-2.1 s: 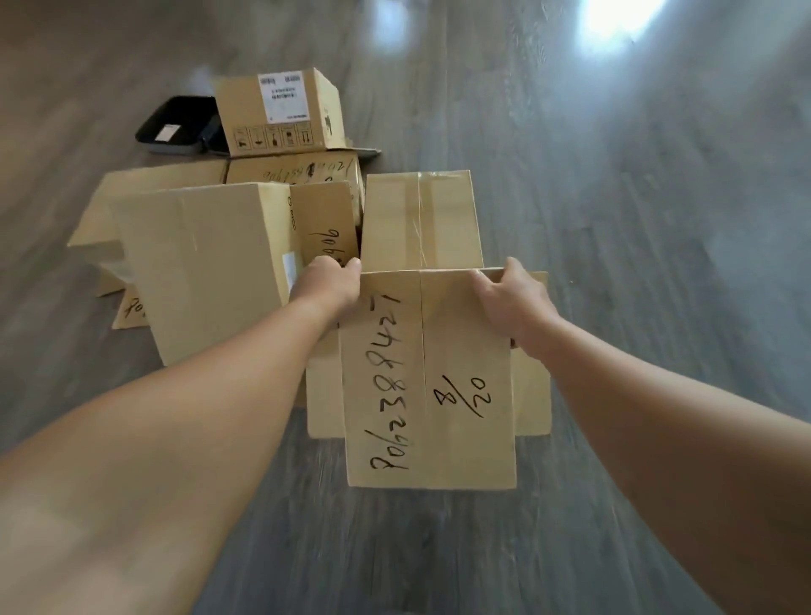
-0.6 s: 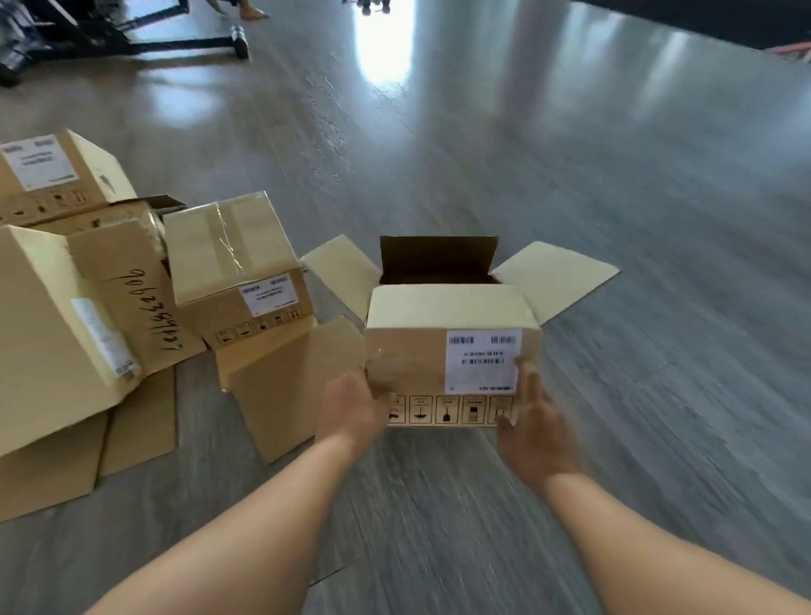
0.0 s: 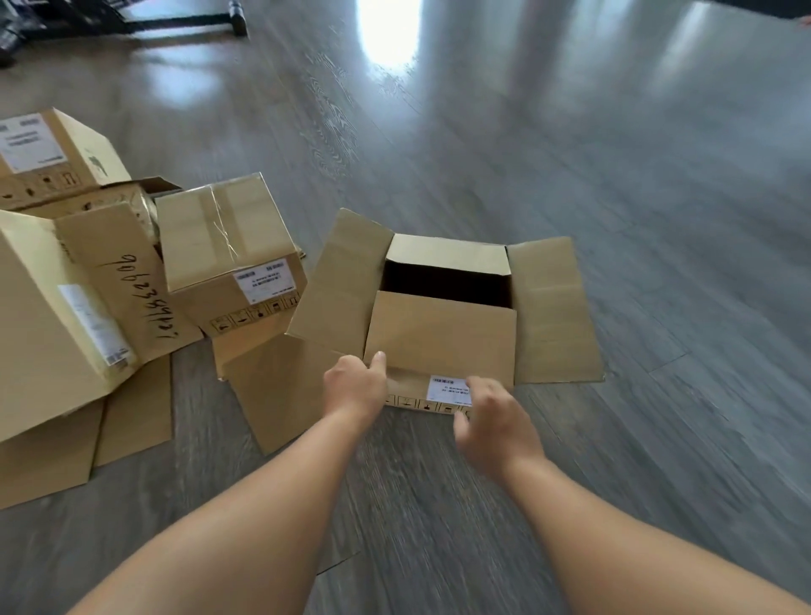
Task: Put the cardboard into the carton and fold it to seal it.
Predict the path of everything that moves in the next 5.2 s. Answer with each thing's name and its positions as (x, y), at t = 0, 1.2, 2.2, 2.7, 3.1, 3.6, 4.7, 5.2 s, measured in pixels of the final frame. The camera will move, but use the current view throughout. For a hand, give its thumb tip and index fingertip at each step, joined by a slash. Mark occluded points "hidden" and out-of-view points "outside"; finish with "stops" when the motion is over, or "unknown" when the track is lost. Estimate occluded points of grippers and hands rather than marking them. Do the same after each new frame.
cardboard carton marked 8/20: (444, 330) (554, 319) (557, 325) (539, 324) (546, 299) (560, 259) (554, 266) (554, 266)
flat brown cardboard sheet: (281, 391) (281, 391) (281, 391) (281, 391) (281, 391) (281, 391) (311, 380) (265, 351)
left hand: (377, 351)/(367, 383) (454, 346)/(446, 350) (452, 331)/(438, 337) (428, 336)/(400, 307) (449, 331)/(420, 306) (450, 316)/(429, 288) (274, 419)/(269, 420) (214, 385)/(202, 387)
right hand: (458, 407)/(464, 379) (460, 363)/(470, 362) (592, 385)/(614, 362) (540, 378)/(573, 364) (562, 349)/(595, 336) (537, 319)/(561, 303) (364, 356)/(361, 346) (337, 331)/(337, 333)

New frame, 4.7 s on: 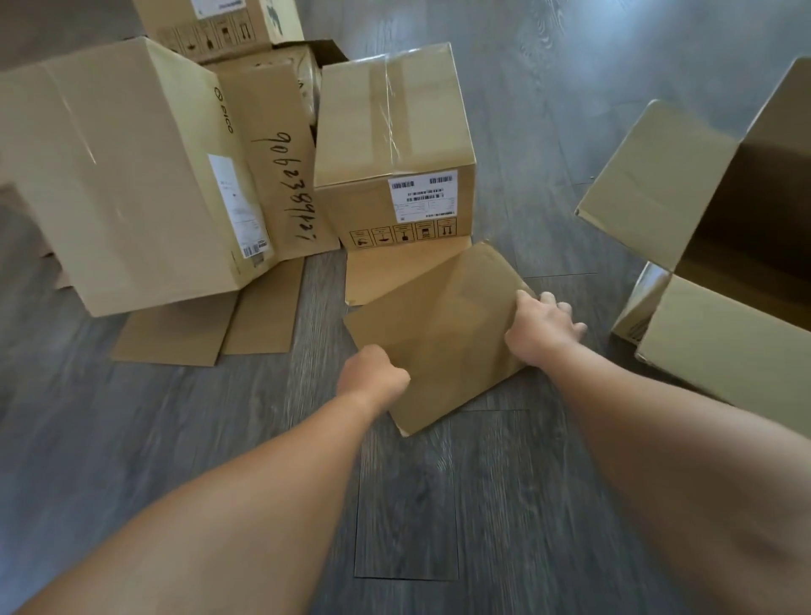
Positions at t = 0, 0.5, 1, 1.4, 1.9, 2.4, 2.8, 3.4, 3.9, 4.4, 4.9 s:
cardboard carton marked 8/20: (729, 260) (729, 260) (729, 260) (729, 260) (729, 260) outside outside outside outside outside outside
flat brown cardboard sheet: (444, 336) (402, 291) (744, 166) outside outside outside outside outside hidden hidden hidden
left hand: (393, 373)/(387, 374) (337, 318)/(324, 317) (590, 170)/(572, 157) (785, 225)/(784, 222) (724, 260)/(720, 242) (654, 232)/(632, 187) (696, 194)/(683, 182) (787, 274)/(800, 255) (633, 263)/(698, 269) (694, 264)/(720, 247) (750, 230)/(729, 241)
right hand: (521, 330)/(518, 314) (504, 294)/(503, 295) outside outside outside outside outside outside outside outside outside

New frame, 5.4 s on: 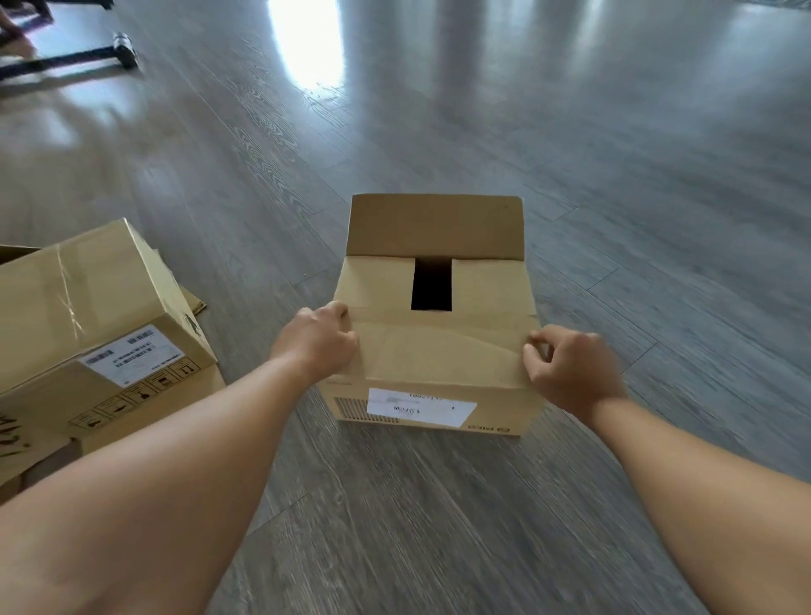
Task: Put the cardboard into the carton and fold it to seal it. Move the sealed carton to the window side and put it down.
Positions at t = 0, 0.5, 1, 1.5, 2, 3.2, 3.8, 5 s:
cardboard carton marked 8/20: (433, 330) (438, 354) (461, 327) (477, 353) (486, 388) hidden hidden hidden
left hand: (350, 332)/(347, 313) (355, 349)/(346, 349) (372, 356)/(362, 336) (373, 352)/(360, 361) (392, 360)/(373, 304) outside unknown
right hand: (529, 349)/(525, 346) (521, 307)/(527, 302) (515, 253)/(535, 241) (545, 259)/(566, 216) (553, 360)/(567, 328) outside/(29, 85) unknown

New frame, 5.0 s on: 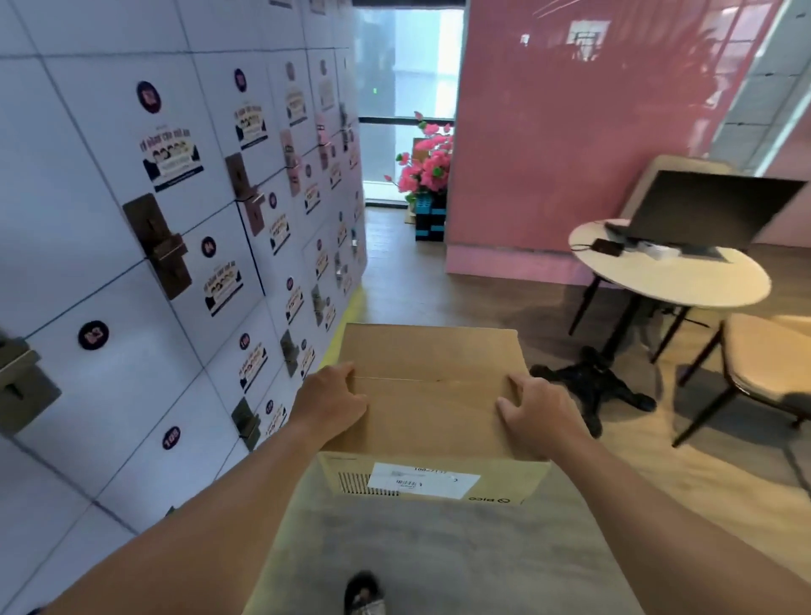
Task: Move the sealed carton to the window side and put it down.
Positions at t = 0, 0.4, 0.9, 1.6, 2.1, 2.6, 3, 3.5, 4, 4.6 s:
cardboard carton marked 8/20: (431, 408) (410, 259) (421, 193) (402, 145) (403, 133) (390, 125) (378, 124) (373, 149) (379, 188) (380, 199)
left hand: (361, 398)/(365, 379) (371, 266)/(367, 252) (391, 194)/(389, 190) (382, 151)/(380, 150) (384, 137)/(383, 136) (374, 129)/(373, 128) (363, 125)/(362, 126) (362, 147)/(359, 146) (365, 185)/(365, 185) (366, 196)/(365, 196)
right hand: (496, 397)/(505, 382) (455, 265)/(463, 260) (448, 195)/(452, 194) (422, 150)/(427, 151) (418, 135)/(420, 136) (402, 128)/(405, 127) (390, 126)/(393, 126) (384, 148)/(388, 149) (387, 186)/(392, 185) (389, 200)/(392, 197)

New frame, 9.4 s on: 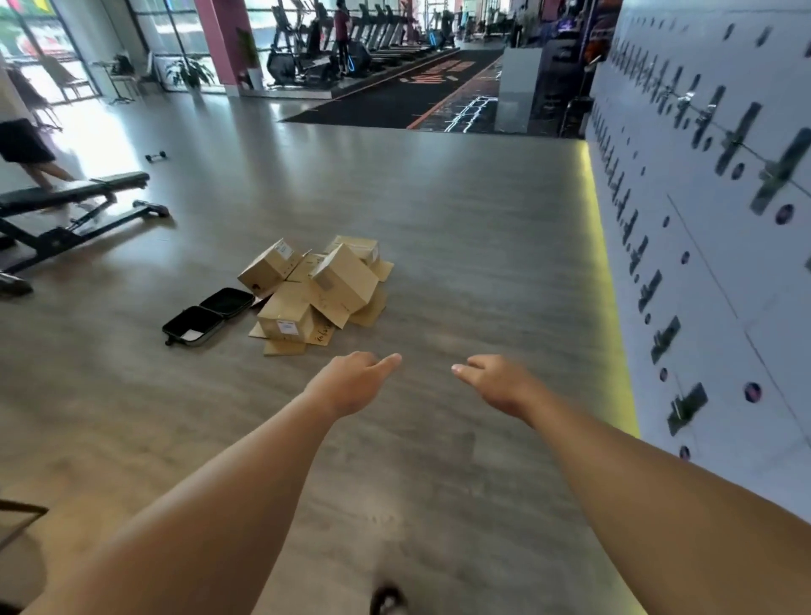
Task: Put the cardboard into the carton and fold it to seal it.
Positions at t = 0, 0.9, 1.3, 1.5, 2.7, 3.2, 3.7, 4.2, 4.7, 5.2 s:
cardboard carton with 10/20 label: (342, 281) (342, 281) (342, 281) (342, 281) (346, 283) (350, 283) (361, 327) (359, 353) (363, 343) (365, 356)
left hand: (399, 355)/(381, 376) (386, 190)/(381, 209) (366, 171)/(363, 190) (348, 179)/(346, 196) (329, 269)/(330, 272) (359, 269)/(360, 276) (391, 313)/(389, 318) (395, 340)/(398, 343) (390, 332)/(392, 337) (380, 321)/(377, 328)
right hand: (449, 367)/(467, 364) (417, 189)/(425, 202) (390, 171)/(395, 181) (371, 175)/(375, 183) (342, 243)/(343, 251) (362, 246)/(368, 247) (385, 293)/(385, 288) (399, 322)/(393, 325) (359, 290)/(358, 301) (378, 315)/(382, 317)

